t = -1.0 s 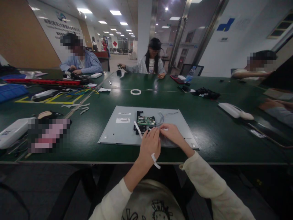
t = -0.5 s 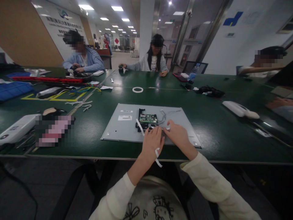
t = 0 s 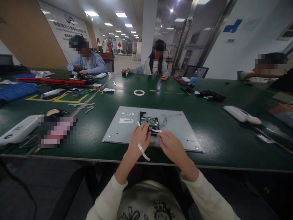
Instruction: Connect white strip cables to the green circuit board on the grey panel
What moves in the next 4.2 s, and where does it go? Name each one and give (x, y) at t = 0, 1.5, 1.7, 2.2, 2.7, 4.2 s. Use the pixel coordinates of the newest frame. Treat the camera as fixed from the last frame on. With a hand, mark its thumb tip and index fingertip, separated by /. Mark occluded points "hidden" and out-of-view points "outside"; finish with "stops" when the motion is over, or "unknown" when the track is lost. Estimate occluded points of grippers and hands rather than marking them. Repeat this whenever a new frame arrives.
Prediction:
white strip cable: (143, 152) (136, 137) (142, 134) (145, 122) (143, 111) (144, 115)
left hand: (149, 132)/(151, 125) (141, 120)/(141, 118) (143, 113)/(144, 110) (139, 107)/(140, 107) (141, 109)/(138, 113) (138, 115)/(137, 115)
right hand: (160, 139)/(156, 137) (148, 147)/(145, 138) (152, 132)/(143, 134) (151, 125)/(152, 129) (146, 111)/(146, 113) (147, 115)/(150, 114)

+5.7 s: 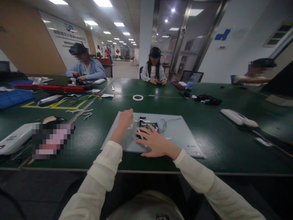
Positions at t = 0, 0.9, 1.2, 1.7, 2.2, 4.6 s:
grey metal panel: (151, 132) (167, 124) (180, 123) (203, 125) (210, 125) (214, 126)
green circuit board in black holder: (149, 128) (159, 116) (170, 115) (191, 117) (200, 118) hidden
white strip cable: (143, 120) (155, 111) hidden hidden hidden (197, 110)
white strip cable: (168, 139) (170, 127) (180, 126) hidden hidden hidden
white strip cable: (140, 133) (150, 117) hidden hidden hidden hidden
left hand: (132, 115)/(133, 114) (131, 113)/(132, 111) (132, 114)/(133, 111) (133, 115)/(134, 112) (134, 116)/(135, 113) (136, 119)/(136, 120)
right hand: (142, 157)/(135, 143) (148, 126)/(149, 121) (158, 119)/(160, 116) (177, 116)/(181, 115) (185, 115)/(189, 114) unknown

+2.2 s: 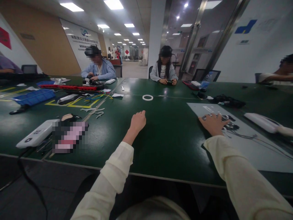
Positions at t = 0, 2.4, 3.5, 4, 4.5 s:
green circuit board in black holder: (219, 122) hidden (226, 124) stops
left hand: (145, 116)/(145, 113) (147, 120)/(147, 121) stops

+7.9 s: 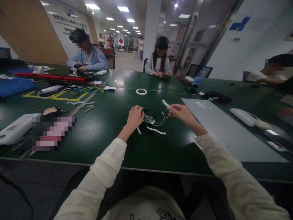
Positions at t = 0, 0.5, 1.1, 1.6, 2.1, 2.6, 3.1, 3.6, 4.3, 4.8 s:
grey metal panel: (225, 125) (225, 125) (225, 125) (225, 125) (225, 126) (213, 124) (191, 121) (166, 124) (153, 125) (152, 125)
green circuit board in black holder: (147, 119) (145, 115) (147, 120) (147, 119) (148, 118) (143, 107) (147, 100) (147, 106) (151, 120) (151, 121)
white strip cable: (166, 104) (132, 116) (138, 120) (139, 119) (139, 117) (130, 108) (129, 100) (132, 104) (143, 120) (141, 120)
white strip cable: (157, 131) (157, 131) (157, 131) (157, 131) (157, 129) (155, 115) (160, 109) (160, 113) (162, 129) (161, 129)
white strip cable: (139, 130) (139, 130) (139, 130) (139, 130) (139, 128) (135, 120) (138, 114) (140, 118) (146, 131) (146, 130)
left hand: (143, 112)/(144, 110) (143, 114)/(145, 112) (150, 122)/(151, 116) (149, 123)/(151, 116) (148, 122)/(151, 115) (145, 109)/(146, 102) (148, 103)/(148, 94) (149, 107)/(149, 99) (152, 122)/(153, 115) (152, 119)/(152, 113)
right hand: (168, 108)/(168, 109) (134, 118)/(141, 124) (189, 115)/(193, 114) (187, 116)/(190, 113) (186, 115)/(189, 113) (180, 115)/(181, 112) (162, 122)/(159, 116) (151, 139)/(144, 132) (153, 152)/(146, 152) (153, 151)/(146, 151)

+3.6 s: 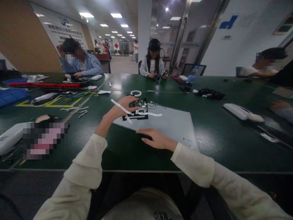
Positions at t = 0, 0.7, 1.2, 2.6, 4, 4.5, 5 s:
grey metal panel: (158, 124) (146, 126) stops
green circuit board in black holder: (137, 107) (144, 121) (144, 122) (145, 122) (146, 122) stops
white strip cable: (120, 106) (132, 121) (131, 121) (125, 123) (128, 122) stops
white strip cable: (151, 114) (156, 129) stops
white strip cable: (129, 119) (137, 132) stops
left hand: (139, 108)/(139, 100) (145, 123)/(146, 116) (144, 120)/(144, 114) (139, 120)/(140, 116) (143, 123)/(142, 117) stops
right hand: (142, 140)/(136, 133) (144, 152)/(138, 154) (144, 151)/(138, 152) (153, 121)/(151, 117) (157, 125)/(157, 124) (156, 128)/(157, 130) (158, 128)/(159, 131)

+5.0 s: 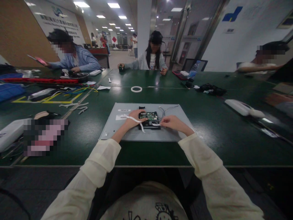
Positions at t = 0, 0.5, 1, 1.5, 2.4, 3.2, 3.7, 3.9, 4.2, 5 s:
white strip cable: (131, 118) (131, 118) (144, 135) (128, 122) (130, 130) (136, 105) (140, 99) (142, 107) stops
white strip cable: (157, 125) (157, 125) (164, 125) (161, 125) (157, 124) stops
left hand: (147, 119)/(145, 113) (145, 115)/(145, 109) (159, 131)/(164, 126) (138, 115)/(141, 111) (140, 122)/(140, 111) (142, 97)/(140, 91) (129, 104)/(128, 98) (133, 101)/(132, 99) (138, 106)/(138, 104) (138, 109)/(139, 106)
right hand: (160, 124)/(161, 127) (161, 125)/(163, 126) (164, 125)/(169, 120) (165, 125)/(162, 122) (147, 147)/(140, 139) (148, 104)/(146, 112) (148, 101)/(147, 104) (146, 106)/(146, 110) (147, 107)/(147, 110) (144, 110)/(147, 112)

